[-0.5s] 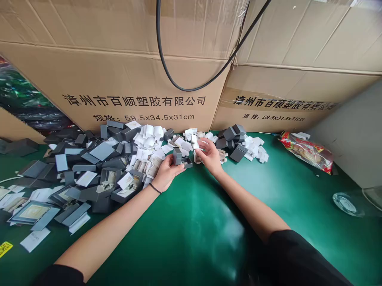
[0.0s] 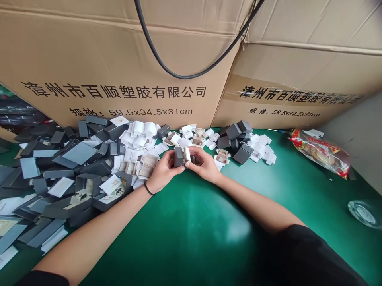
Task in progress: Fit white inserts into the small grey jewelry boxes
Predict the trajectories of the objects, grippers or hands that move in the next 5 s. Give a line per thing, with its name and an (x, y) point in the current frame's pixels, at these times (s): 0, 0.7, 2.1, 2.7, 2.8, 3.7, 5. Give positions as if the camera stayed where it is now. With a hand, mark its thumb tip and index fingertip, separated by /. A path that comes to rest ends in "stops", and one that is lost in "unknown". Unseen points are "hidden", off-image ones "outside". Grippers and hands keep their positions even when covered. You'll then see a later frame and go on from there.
white box insert: (187, 155) (188, 159) (188, 162) (187, 160) (187, 160) (185, 165) hidden
right hand: (186, 165)/(187, 151) (186, 168)/(186, 151) (187, 166)/(189, 156) (188, 163)/(186, 158) (189, 163)/(186, 160) (184, 169)/(185, 167) (185, 167)/(182, 166)

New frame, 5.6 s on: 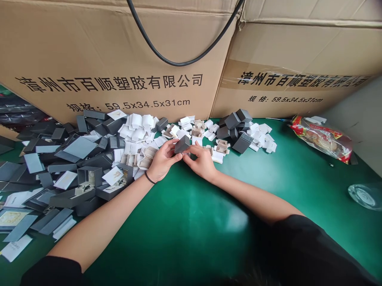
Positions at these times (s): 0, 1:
right hand: (184, 155)/(182, 157) (190, 148)/(188, 145)

